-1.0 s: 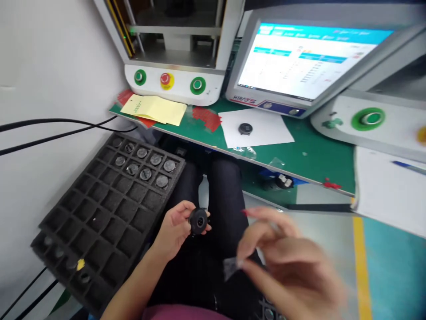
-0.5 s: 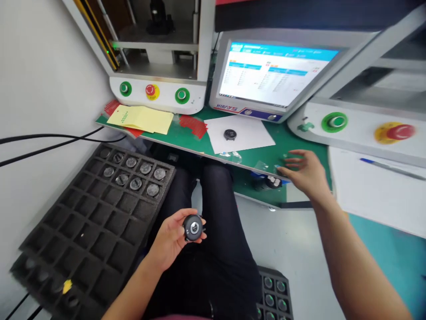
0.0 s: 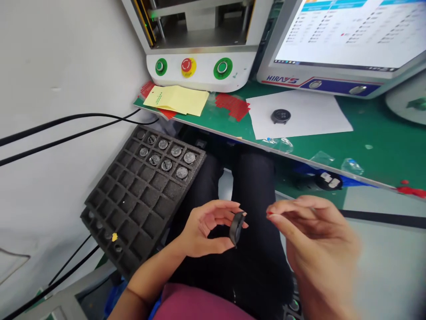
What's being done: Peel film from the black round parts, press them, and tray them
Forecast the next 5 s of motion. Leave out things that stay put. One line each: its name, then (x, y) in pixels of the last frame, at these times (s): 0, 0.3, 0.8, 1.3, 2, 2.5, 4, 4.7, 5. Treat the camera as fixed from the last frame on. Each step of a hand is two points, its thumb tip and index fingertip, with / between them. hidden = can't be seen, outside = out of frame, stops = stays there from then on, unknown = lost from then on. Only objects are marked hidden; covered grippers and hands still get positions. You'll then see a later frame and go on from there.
black round watch case: (236, 228) (230, 229) (239, 239) (226, 246) (243, 263) (245, 265) (234, 246) (230, 223) (233, 224)
left hand: (239, 254)/(240, 207) (236, 249)/(222, 200) (219, 218)/(236, 221) (217, 280)/(239, 222) (245, 306)/(246, 222) (244, 319)/(241, 219) (240, 267)/(245, 223) (242, 220)/(249, 221) (240, 222)/(248, 223)
right hand: (269, 214)/(290, 207) (245, 217)/(257, 200) (244, 234)/(268, 199) (238, 243)/(244, 205) (246, 224)/(280, 213) (246, 223)/(272, 209) (236, 248)/(243, 216) (241, 217)/(233, 209) (241, 221)/(235, 215)

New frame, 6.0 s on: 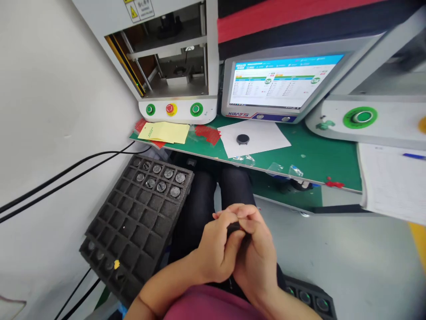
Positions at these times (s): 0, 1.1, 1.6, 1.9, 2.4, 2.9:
black round watch case: (235, 229) (364, 148) (294, 129) (278, 133) (277, 137) (275, 130)
left hand: (243, 234)/(253, 230) (348, 136)/(367, 171) (243, 139)/(251, 132) (241, 137)/(247, 137) (239, 140)/(245, 136) (239, 138)/(245, 133)
right hand: (240, 216)/(240, 220) (349, 173)/(417, 162) (282, 138)/(307, 129) (273, 136)/(283, 131) (273, 142)/(281, 134) (271, 128)/(277, 123)

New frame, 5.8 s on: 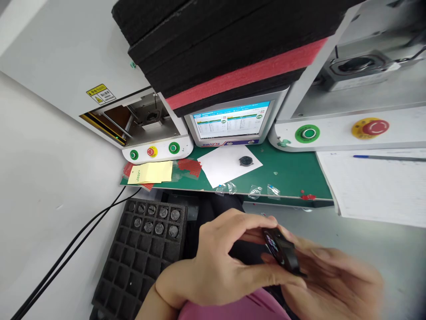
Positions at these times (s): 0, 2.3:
black round watch case: (280, 251) (223, 161)
left hand: (312, 298)/(280, 226) (192, 174)/(198, 168)
right hand: (283, 272)/(311, 257) (316, 132)/(322, 126)

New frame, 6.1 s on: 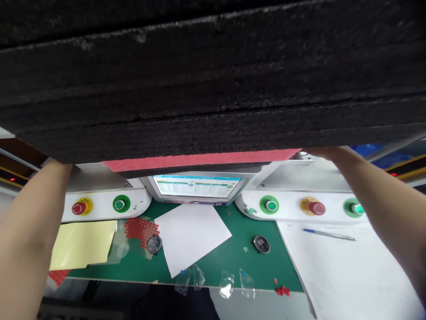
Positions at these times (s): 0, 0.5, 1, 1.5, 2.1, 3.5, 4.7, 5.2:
black round watch case: (154, 244) (154, 244) (154, 244) (158, 250) outside hidden (163, 272) outside
black round watch case: (261, 244) (261, 244) (261, 244) (261, 244) (261, 244) (261, 244) (254, 293) hidden

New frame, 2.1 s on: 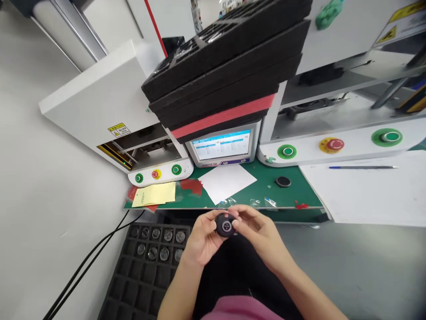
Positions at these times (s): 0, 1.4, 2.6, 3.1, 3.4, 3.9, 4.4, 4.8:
black round watch case: (226, 225) (235, 245) (209, 193) stops
black round watch case: (283, 181) (283, 181) (265, 188) (254, 247) (252, 251) (253, 255) stops
left hand: (218, 219)/(227, 213) (228, 247)/(235, 234) (219, 199)/(217, 193) (252, 242)/(244, 224) (252, 255)/(248, 243) (253, 259)/(251, 245) stops
right hand: (232, 217)/(228, 211) (246, 242)/(246, 237) (268, 192)/(278, 174) (256, 253)/(272, 218) (267, 259)/(284, 238) (268, 250)/(264, 226) (268, 249)/(264, 232) (265, 247)/(256, 234)

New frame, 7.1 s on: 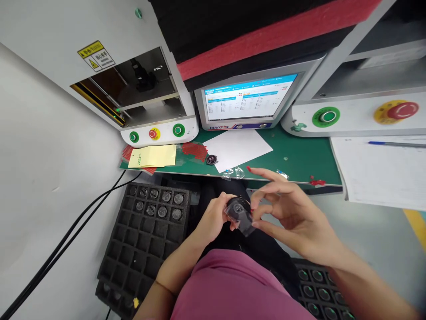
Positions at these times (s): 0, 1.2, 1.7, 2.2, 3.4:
black round watch case: (238, 209) (129, 212) (131, 210) (134, 203) (134, 196)
left hand: (228, 190)/(244, 208) (134, 207)/(131, 207) (133, 206)/(130, 207) (143, 197)/(140, 197) (136, 189)/(136, 190)

